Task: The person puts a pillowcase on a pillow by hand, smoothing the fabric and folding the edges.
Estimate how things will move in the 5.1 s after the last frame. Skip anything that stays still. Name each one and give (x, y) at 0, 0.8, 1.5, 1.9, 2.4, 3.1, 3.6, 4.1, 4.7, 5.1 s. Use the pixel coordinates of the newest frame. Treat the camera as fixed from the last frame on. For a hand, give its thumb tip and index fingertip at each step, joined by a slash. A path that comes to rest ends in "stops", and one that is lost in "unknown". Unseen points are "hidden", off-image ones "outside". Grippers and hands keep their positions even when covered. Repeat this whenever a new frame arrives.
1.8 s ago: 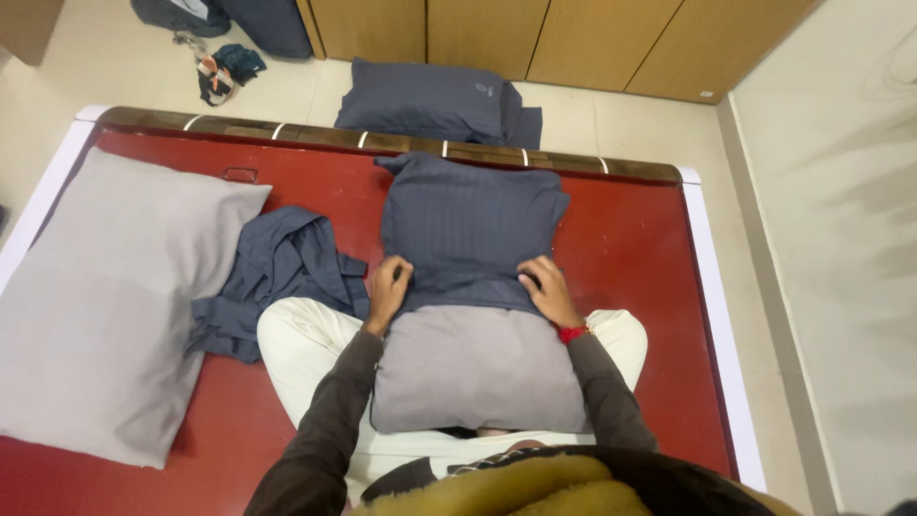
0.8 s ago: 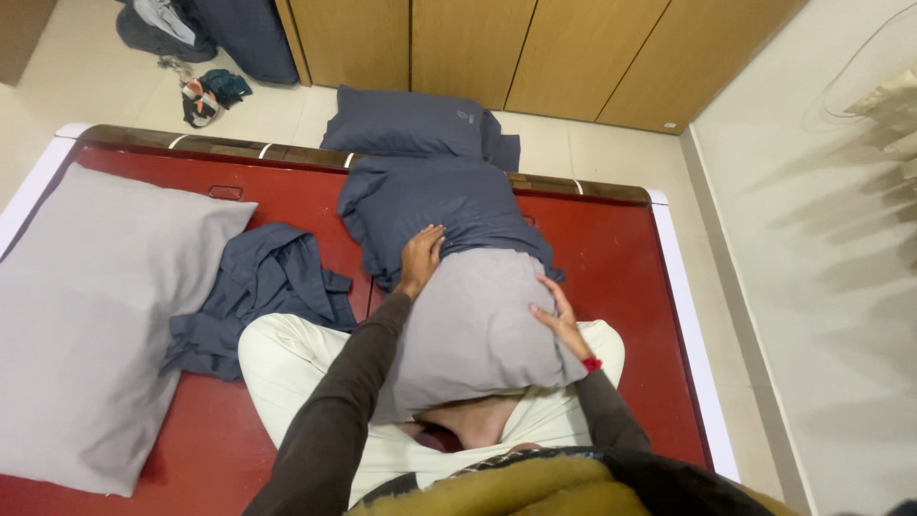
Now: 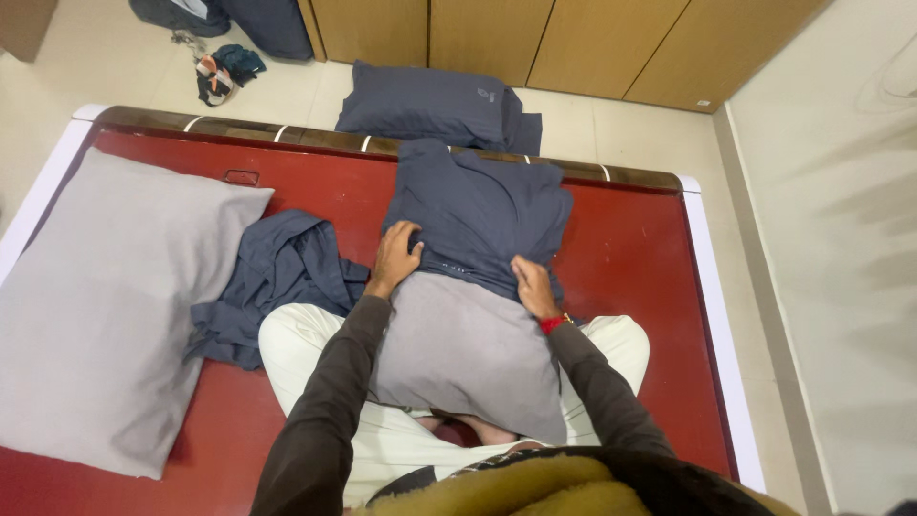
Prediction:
light grey pillow: (466, 344) (470, 382) (480, 343) (476, 336) (506, 316) (484, 377) (479, 382) (488, 363) (480, 355) (480, 376)
dark blue pillowcase: (476, 218) (473, 263) (484, 224) (474, 221) (524, 134) (455, 245) (476, 252) (497, 198) (477, 232) (470, 251)
left hand: (420, 242)/(415, 224) (398, 302)/(385, 310) (422, 240)/(416, 219) (410, 262)/(395, 267) (506, 230)/(535, 203) (434, 302)/(426, 297) (401, 280)/(409, 289) (424, 233)/(395, 210) (423, 258)/(418, 253) (415, 278)/(405, 284)
right hand: (513, 267)/(516, 268) (531, 300)/(529, 305) (557, 237)/(566, 220) (542, 270)/(546, 266) (556, 251)/(547, 239) (519, 277)/(519, 278) (553, 279)/(554, 272) (568, 251)/(570, 239) (519, 249)/(527, 226) (522, 274)/(529, 279)

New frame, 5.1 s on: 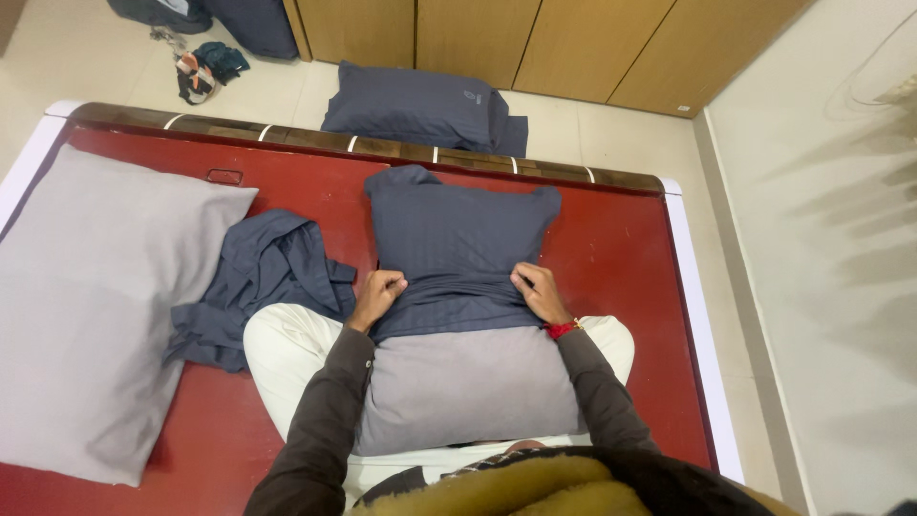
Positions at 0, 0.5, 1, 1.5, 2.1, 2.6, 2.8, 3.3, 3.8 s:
light grey pillow: (468, 380) (472, 385) (505, 339) (521, 354) (477, 362) (474, 394) (472, 381) (471, 400) (467, 347)
dark blue pillowcase: (458, 254) (459, 264) (484, 176) (449, 242) (457, 236) (452, 265) (464, 260) (463, 281) (467, 220)
left hand: (403, 282)/(392, 288) (419, 302)/(408, 311) (445, 235)/(478, 193) (433, 276)/(423, 263) (434, 258)/(439, 254) (425, 318)/(429, 317) (405, 272)/(401, 256) (404, 290)/(402, 296) (411, 227)/(403, 215)
right hand: (510, 277)/(518, 282) (505, 299)/(515, 309) (522, 281)/(517, 261) (621, 282)/(593, 281) (534, 274)/(535, 256) (519, 314)/(519, 314) (531, 281)/(531, 269) (536, 298)/(538, 302) (544, 253)/(542, 236)

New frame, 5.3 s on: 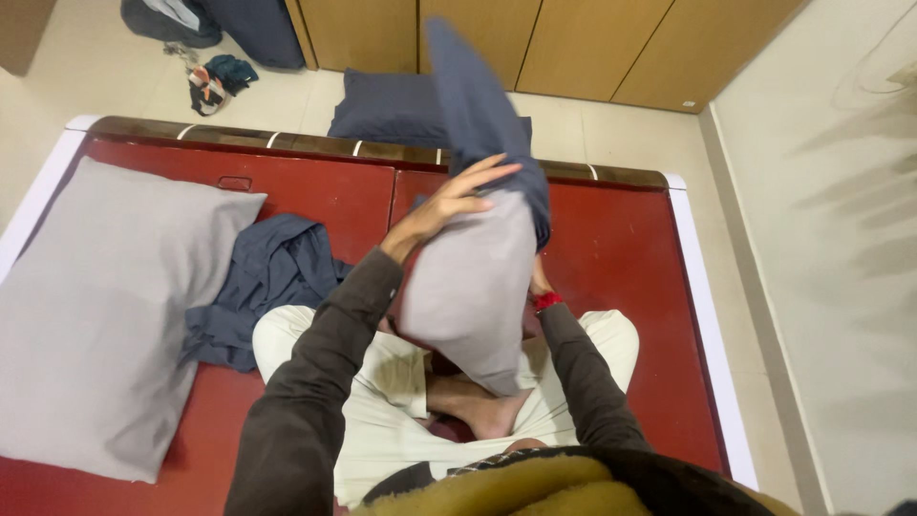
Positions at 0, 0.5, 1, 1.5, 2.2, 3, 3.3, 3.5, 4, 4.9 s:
light grey pillow: (473, 280) (476, 307) (460, 318) (473, 323) (474, 333) (469, 336) (469, 329) (465, 329) (464, 328) (472, 331)
dark blue pillowcase: (484, 129) (460, 197) (457, 208) (464, 213) (465, 223) (466, 223) (467, 221) (464, 217) (465, 209) (472, 219)
left hand: (482, 209)/(510, 173) (434, 246)/(430, 232) (414, 242)/(406, 223) (399, 242)/(394, 245) (406, 253)/(402, 257) (425, 263)/(418, 268) (439, 189)/(433, 180) (460, 199)/(458, 170) (453, 217)/(457, 190) (424, 252)/(409, 230)
right hand: (514, 257)/(519, 240) (586, 248)/(586, 234) (481, 223)/(478, 223) (535, 245)/(538, 241) (522, 249)/(527, 230) (499, 276)/(503, 265) (497, 172)/(501, 160) (459, 202)/(473, 172) (458, 218)/(472, 185) (527, 269)/(537, 242)

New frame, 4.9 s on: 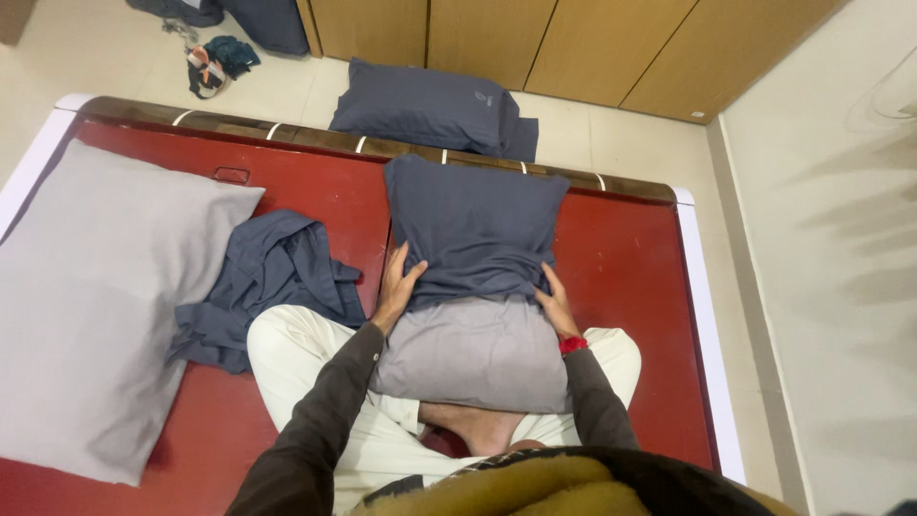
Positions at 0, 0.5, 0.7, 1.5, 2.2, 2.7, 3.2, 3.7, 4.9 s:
light grey pillow: (470, 344) (466, 301) (465, 310) (480, 319) (480, 334) (463, 293) (460, 282) (454, 294) (454, 310)
dark blue pillowcase: (474, 229) (468, 193) (473, 200) (459, 211) (481, 226) (484, 187) (483, 185) (474, 188) (485, 197)
left hand: (424, 262)/(410, 238) (421, 281)/(416, 260) (419, 272)/(418, 263) (424, 292)/(424, 272) (428, 297)/(421, 277) (462, 198)/(454, 213) (512, 295)/(514, 261) (389, 277)/(390, 262) (409, 269)/(395, 238)
right hand: (528, 283)/(539, 255) (476, 264)/(483, 224) (469, 270)/(469, 261) (552, 255)/(554, 224) (553, 310)/(557, 274) (527, 272)/(529, 257) (480, 389)/(477, 359) (410, 238)/(393, 221) (495, 274)/(482, 252)

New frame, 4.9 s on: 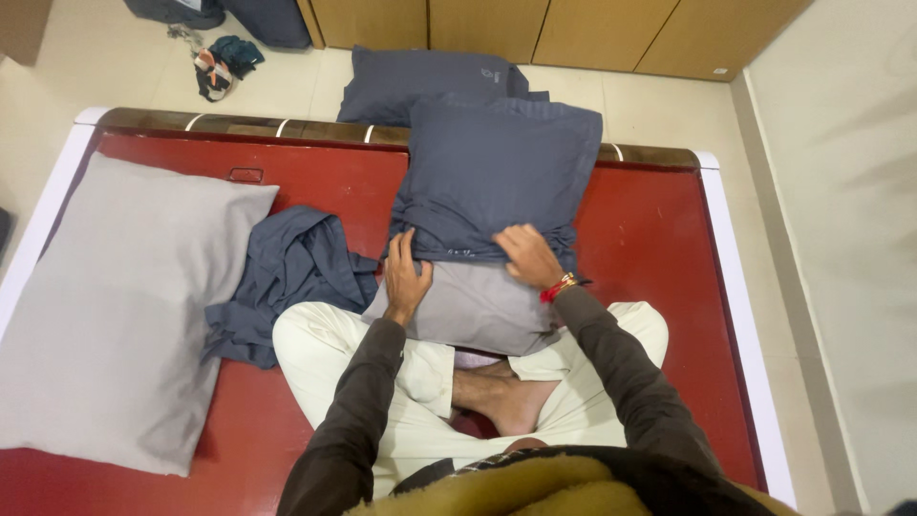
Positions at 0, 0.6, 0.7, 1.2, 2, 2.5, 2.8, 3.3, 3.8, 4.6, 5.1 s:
light grey pillow: (473, 298) (476, 294) (474, 292) (495, 286) (479, 282) (468, 283) (479, 286) (465, 309) (472, 318) (492, 252) (477, 312)
dark blue pillowcase: (497, 182) (493, 185) (495, 181) (484, 171) (495, 173) (506, 183) (509, 178) (510, 197) (491, 207) (491, 135) (491, 198)
left hand: (424, 260)/(409, 230) (425, 247)/(398, 219) (429, 237)/(410, 217) (430, 257)/(413, 235) (435, 219)/(446, 214) (516, 278)/(515, 240) (460, 235)/(457, 202) (441, 251)/(433, 227) (426, 253)/(418, 256) (449, 181)/(439, 179) (434, 282)/(438, 266)
right hand: (512, 260)/(498, 239) (551, 264)/(560, 240) (547, 249)/(554, 229) (570, 261)/(573, 224) (533, 264)/(538, 238) (531, 347)/(527, 333) (524, 276)/(525, 251) (492, 286)/(492, 261) (528, 300)/(526, 282) (571, 206)/(568, 176) (516, 300)/(506, 278)

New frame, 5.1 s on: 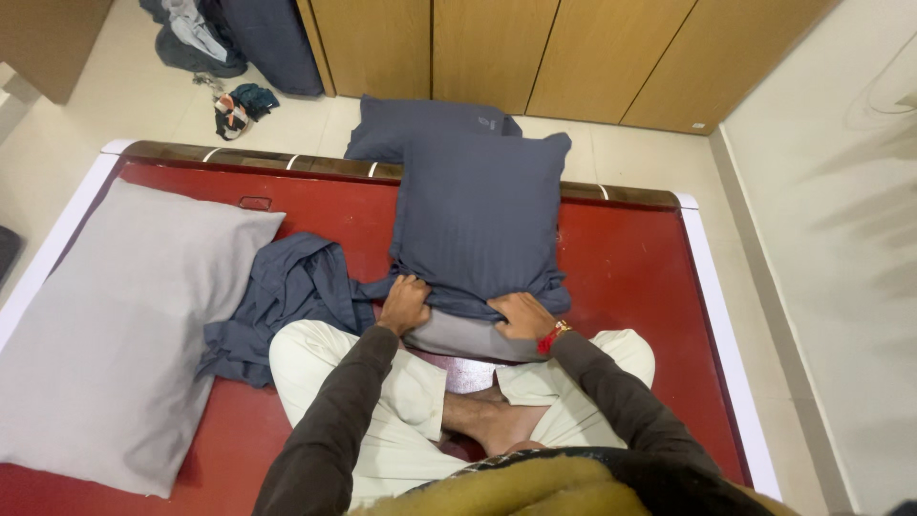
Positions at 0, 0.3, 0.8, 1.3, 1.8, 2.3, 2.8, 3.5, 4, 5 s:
light grey pillow: (466, 333) (460, 327) (469, 316) (502, 315) (525, 232) (477, 284) (505, 280) (484, 302) (480, 288) (483, 291)
dark blue pillowcase: (480, 224) (473, 219) (477, 217) (468, 211) (516, 103) (478, 186) (485, 188) (476, 201) (481, 190) (479, 202)
left hand: (425, 303)/(429, 288) (405, 309)/(406, 268) (407, 292)/(408, 271) (420, 298)/(418, 286) (451, 247)/(432, 209) (449, 296)/(450, 265) (429, 284)/(416, 268) (425, 286)/(417, 266) (417, 247)/(411, 244) (413, 286)/(408, 264)
right hand: (503, 320)/(494, 299) (499, 338)/(510, 290) (528, 306)/(531, 281) (452, 318)/(432, 275) (559, 215)/(566, 196) (499, 278)/(504, 276) (411, 264)/(411, 261) (537, 265)/(528, 245) (560, 258)/(571, 244) (465, 242)/(461, 228)

